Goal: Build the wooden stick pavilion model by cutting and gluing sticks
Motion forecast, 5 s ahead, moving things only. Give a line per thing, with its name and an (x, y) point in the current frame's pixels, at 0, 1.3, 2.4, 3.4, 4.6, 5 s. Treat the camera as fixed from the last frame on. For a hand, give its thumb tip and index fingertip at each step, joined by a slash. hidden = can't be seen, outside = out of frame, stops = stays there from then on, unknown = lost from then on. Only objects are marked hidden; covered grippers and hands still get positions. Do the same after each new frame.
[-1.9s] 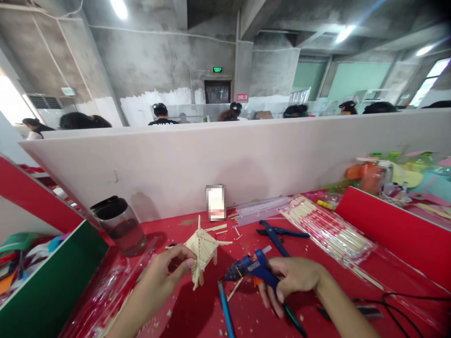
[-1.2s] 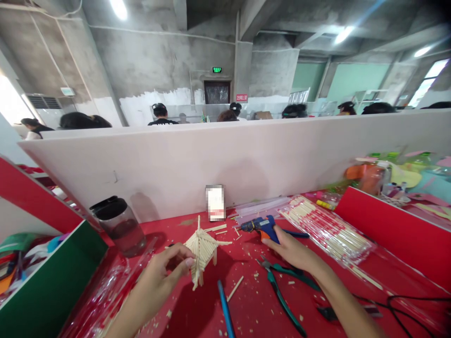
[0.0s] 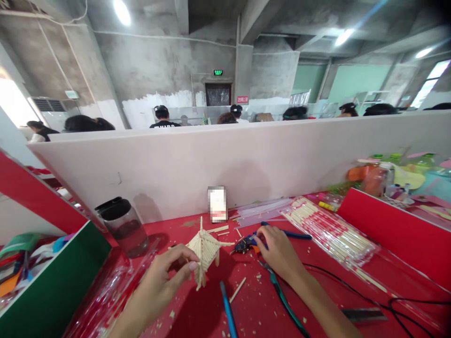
left hand: (197, 260)/(199, 269) (204, 266)/(202, 277) (204, 263)/(202, 277) (198, 265)/(193, 272) (204, 264)/(192, 274) (206, 266)/(193, 273)
right hand: (256, 237)/(256, 241) (212, 273)/(209, 278) (210, 272)/(207, 275) (211, 277)/(208, 284) (214, 271)/(215, 275) (210, 274)/(209, 277)

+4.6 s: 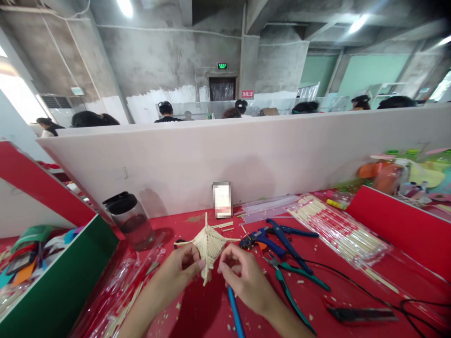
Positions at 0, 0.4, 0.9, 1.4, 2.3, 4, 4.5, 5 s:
left hand: (210, 259)/(198, 268) (212, 261)/(199, 267) (213, 261)/(199, 267) (208, 261)/(197, 267) (203, 267)/(200, 279) unknown
right hand: (219, 266)/(221, 270) (215, 269)/(215, 272) (213, 267)/(214, 272) (218, 268)/(216, 268) (216, 267)/(215, 270) (237, 283)/(246, 295) (251, 275)/(248, 275) (249, 277)/(242, 276)

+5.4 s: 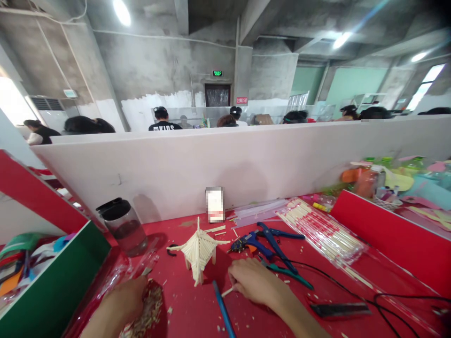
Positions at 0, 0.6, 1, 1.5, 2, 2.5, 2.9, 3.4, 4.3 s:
short wooden stick: (229, 291) (233, 275) (235, 278) (232, 301) (213, 296) (210, 275) stops
left hand: (132, 301)/(144, 298) (143, 295)/(147, 296) (142, 293)/(148, 290) outside (223, 308)/(203, 334) (222, 299)/(207, 318) (218, 290)/(214, 300) (218, 289)/(214, 303) (216, 280)/(208, 304)
right hand: (237, 284)/(233, 285) (239, 279)/(230, 280) (236, 288)/(236, 279) (232, 311)/(232, 307) (218, 317)/(217, 302) (216, 279)/(216, 278) stops

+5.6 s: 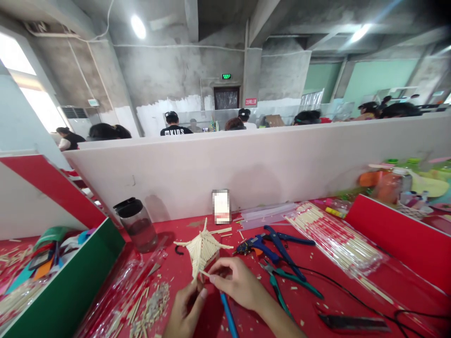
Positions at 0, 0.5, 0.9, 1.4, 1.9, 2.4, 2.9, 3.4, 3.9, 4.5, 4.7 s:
wooden stick pavilion model: (204, 250) (203, 249) (203, 250) (202, 250) (202, 250) (202, 250) (202, 250) (203, 251) (209, 258) stops
short wooden stick: (209, 275) (205, 276) (205, 277) (205, 280) (205, 280) (206, 281) (208, 280) (211, 281) (228, 291) stops
blue marker pen: (228, 315) (228, 315) (228, 315) (227, 312) (229, 290) (237, 268) (238, 259) (238, 252) (246, 248) stops
blue marker cap: hidden hidden hidden (219, 286) (222, 276) (228, 260) (229, 252) (230, 247) (239, 240) stops
left hand: (209, 286)/(207, 302) (202, 279)/(203, 284) (211, 279)/(212, 280) (207, 278)/(210, 287) (206, 279)/(210, 288) (206, 278)/(209, 286) (209, 277)/(213, 285) (212, 279)/(217, 287) (231, 288)/(235, 295) stops
right hand: (209, 277)/(206, 279) (204, 276)/(201, 277) (210, 277)/(209, 275) (223, 290)/(227, 295) (235, 300)/(227, 289) (234, 278)/(228, 280) (232, 262)/(224, 255) (227, 250)/(226, 255) (236, 248)/(235, 253) stops

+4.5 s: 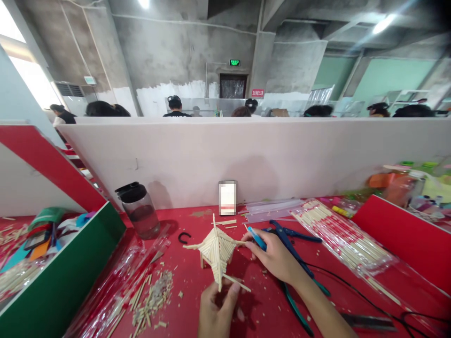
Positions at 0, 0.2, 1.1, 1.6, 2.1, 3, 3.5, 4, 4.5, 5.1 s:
short wooden stick: (237, 283) (237, 282) (236, 280) (235, 280) (234, 281) (234, 280) (227, 277) stops
blue marker pen: (259, 240) (258, 240) (281, 248) (272, 259) (264, 269) (255, 257) (251, 265) stops
blue marker cap: (251, 231) (251, 231) (269, 227) (258, 250) (247, 271) hidden hidden hidden hidden hidden
right hand: (245, 241)/(244, 245) (246, 240)/(244, 244) (266, 223)/(260, 235) (253, 247)/(252, 255) (270, 273)/(255, 254) (240, 267)/(236, 262) (236, 274)/(233, 276) stops

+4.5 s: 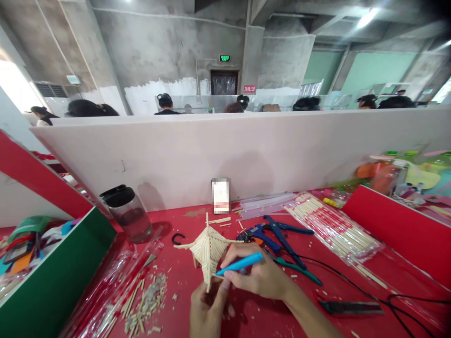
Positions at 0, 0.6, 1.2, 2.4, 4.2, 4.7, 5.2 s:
blue marker pen: (241, 264) (241, 264) (241, 263) (240, 264) (252, 277) (272, 307) (270, 290)
right hand: (228, 274)/(223, 276) (227, 275)/(222, 276) (228, 275)/(223, 275) (227, 276)/(222, 276) (242, 277)/(234, 276) (246, 307)/(248, 296) (254, 296)/(245, 288)

